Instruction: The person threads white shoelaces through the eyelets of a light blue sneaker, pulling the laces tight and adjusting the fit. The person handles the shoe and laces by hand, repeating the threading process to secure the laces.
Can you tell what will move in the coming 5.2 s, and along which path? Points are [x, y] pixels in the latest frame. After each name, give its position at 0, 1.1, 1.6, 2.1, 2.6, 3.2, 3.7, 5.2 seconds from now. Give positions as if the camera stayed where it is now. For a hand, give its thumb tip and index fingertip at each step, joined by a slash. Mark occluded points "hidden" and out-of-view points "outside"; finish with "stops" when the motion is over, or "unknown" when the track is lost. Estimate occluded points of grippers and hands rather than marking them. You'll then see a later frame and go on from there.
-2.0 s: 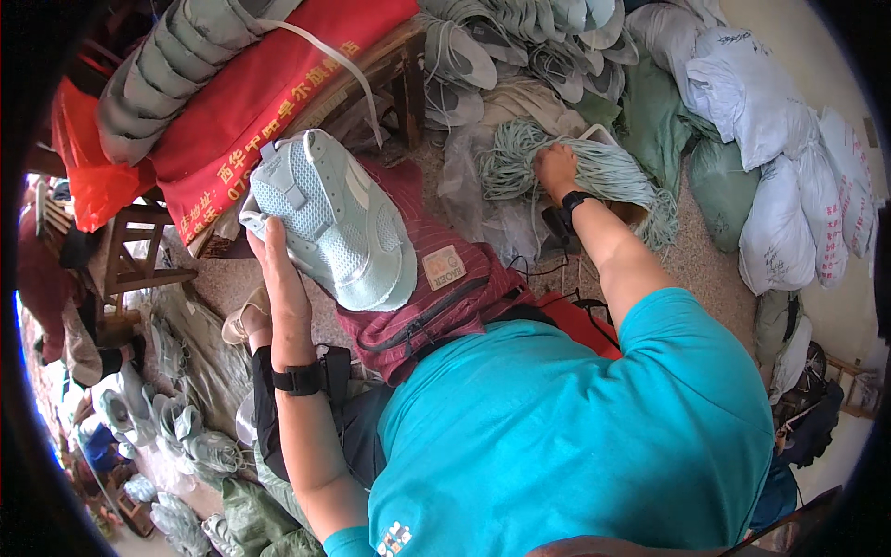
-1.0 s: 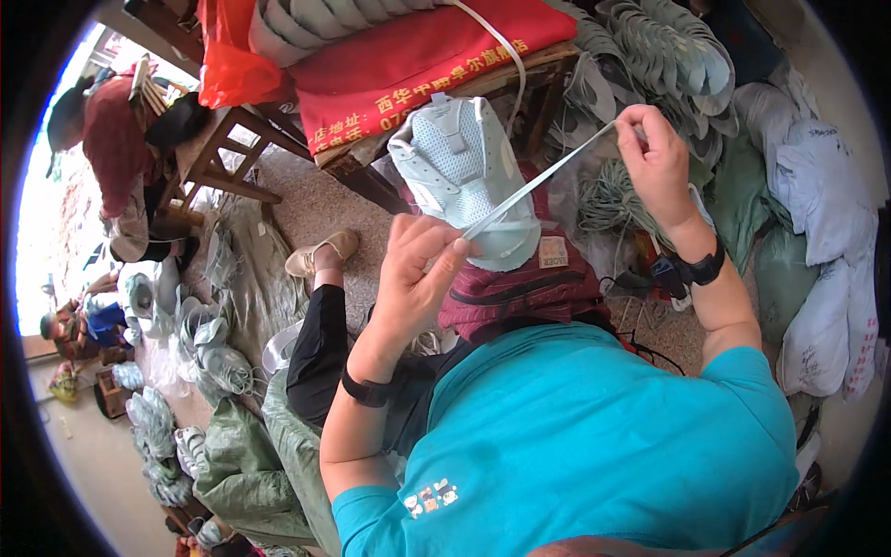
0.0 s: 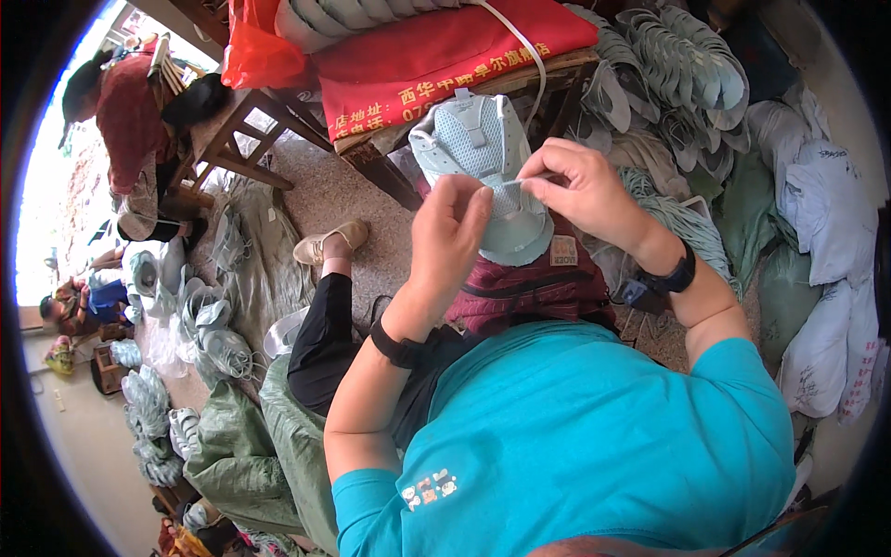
pale flat shoelace: [510, 184] [508, 194] [510, 201] [504, 213] [464, 188] [502, 170] [504, 170] [492, 174]
left hand: [490, 195]/[481, 193] [499, 209]/[481, 179] [499, 209]/[475, 178] [474, 184]/[470, 177] [227, 360]/[229, 355] [400, 195]/[398, 173] [465, 195]/[465, 196] [465, 201]/[453, 180]
right hand: [532, 187]/[526, 180] [503, 178]/[500, 175] [500, 174]/[502, 165] [495, 173]/[493, 165] [569, 190]/[569, 183] [650, 171]/[641, 161] [636, 205]/[629, 205] [520, 168]/[527, 170]

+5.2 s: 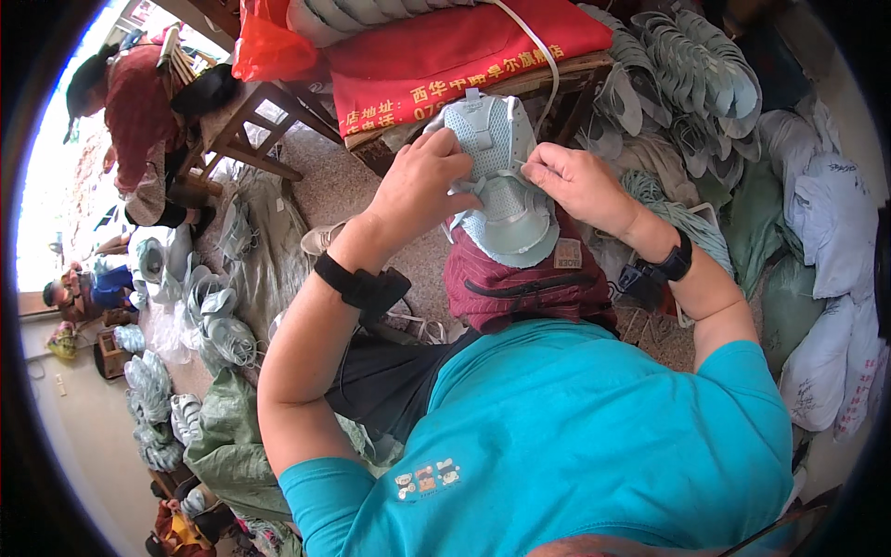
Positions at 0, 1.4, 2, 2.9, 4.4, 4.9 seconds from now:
pale flat shoelace: [501, 175] [519, 171] [539, 186] [498, 165] [482, 135] [507, 159]
left hand: [473, 202]/[461, 180] [483, 139]/[473, 141] [479, 133]/[469, 139] [478, 134]/[471, 138] [476, 140]/[475, 138] [469, 137]/[461, 119]
right hand: [529, 171]/[536, 172] [543, 178]/[532, 153] [507, 169]/[522, 158] [510, 158]/[516, 155] [483, 131]/[478, 129] [484, 120]/[475, 108]

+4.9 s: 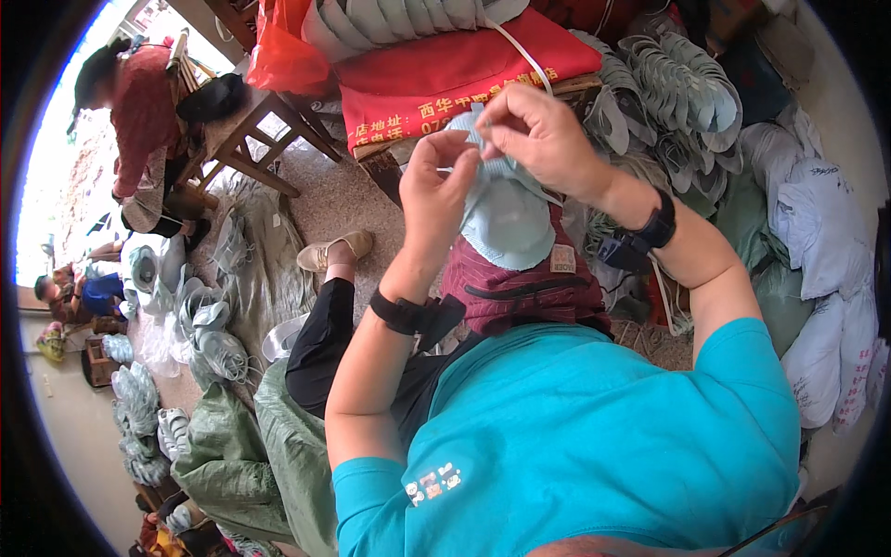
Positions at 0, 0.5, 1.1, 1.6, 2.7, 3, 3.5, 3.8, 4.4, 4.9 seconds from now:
pale flat shoelace: [507, 170] [537, 232] [445, 134] [450, 166] [490, 179] [495, 178] [486, 186] stops
left hand: [471, 151]/[463, 134] [575, 294]/[570, 332] [416, 99]/[511, 195] [204, 168]/[210, 167] [415, 184]/[432, 184] [448, 184]/[466, 200] [460, 191]/[467, 214] [461, 192]/[458, 210] [461, 193]/[455, 205] [450, 199]/[447, 173]

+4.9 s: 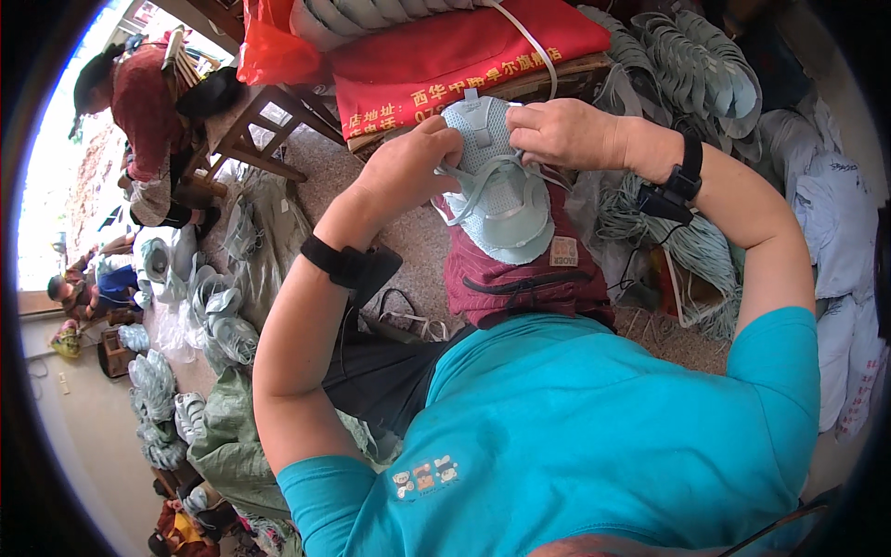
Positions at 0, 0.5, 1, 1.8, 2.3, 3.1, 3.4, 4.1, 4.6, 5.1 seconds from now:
light blue sneaker upper: [494, 178] [494, 177] [480, 193] [495, 176] stops
pale flat shoelace: [490, 168] [491, 166] [473, 180] [482, 166] [488, 152] [468, 158] [491, 154] [489, 159] [481, 167] [493, 157]
left hand: [450, 187]/[447, 160] [466, 169]/[457, 166] [421, 87]/[426, 86] [457, 174]/[449, 166] [443, 107]/[476, 107] [207, 179]/[223, 182] [181, 211]/[193, 210] [414, 166]/[429, 165] [438, 174]/[446, 181] [456, 168]/[440, 178]
right hand: [532, 162]/[523, 142] [519, 152]/[523, 143] [461, 116]/[454, 134] outside unknown

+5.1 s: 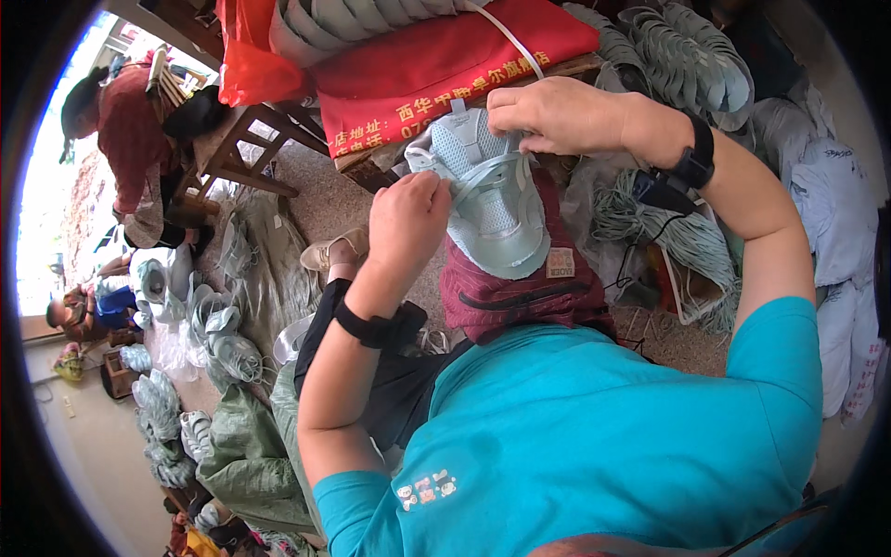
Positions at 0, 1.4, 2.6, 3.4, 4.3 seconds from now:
light blue sneaker upper: [486, 189] [482, 191] [478, 168] [493, 182] [492, 192]
pale flat shoelace: [483, 171] [462, 190] [454, 202] [476, 182] [492, 177]
left hand: [446, 184]/[430, 195] [368, 138]/[390, 151] [420, 184]/[424, 176] [459, 177]/[451, 174] [460, 166]/[458, 161]
right hand: [528, 148]/[508, 131] [494, 134]/[488, 130] [405, 313]/[397, 312] [428, 373]/[423, 367] [484, 155]/[493, 150]

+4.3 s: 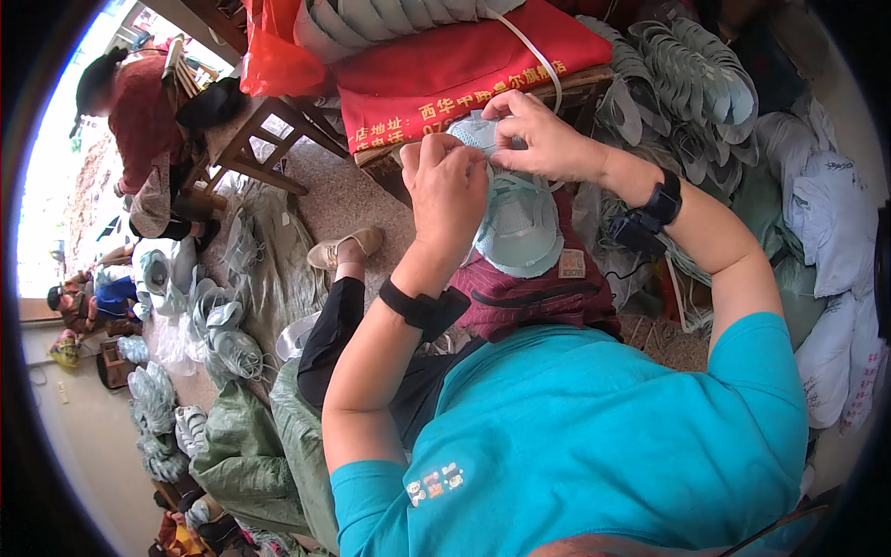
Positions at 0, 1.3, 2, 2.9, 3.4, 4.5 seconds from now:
pale flat shoelace: [508, 178] [497, 170] [489, 173] [500, 170] [490, 171] [493, 174]
left hand: [478, 166]/[476, 161] [298, 200]/[289, 204] [425, 151]/[422, 146] [479, 194]/[473, 183] [434, 182]/[427, 172] [460, 183]/[450, 177]
right hand: [501, 157]/[510, 152] [696, 91]/[703, 92] [520, 141]/[514, 131] [510, 139]/[513, 136] [522, 129]/[519, 126] [512, 149]/[511, 145]

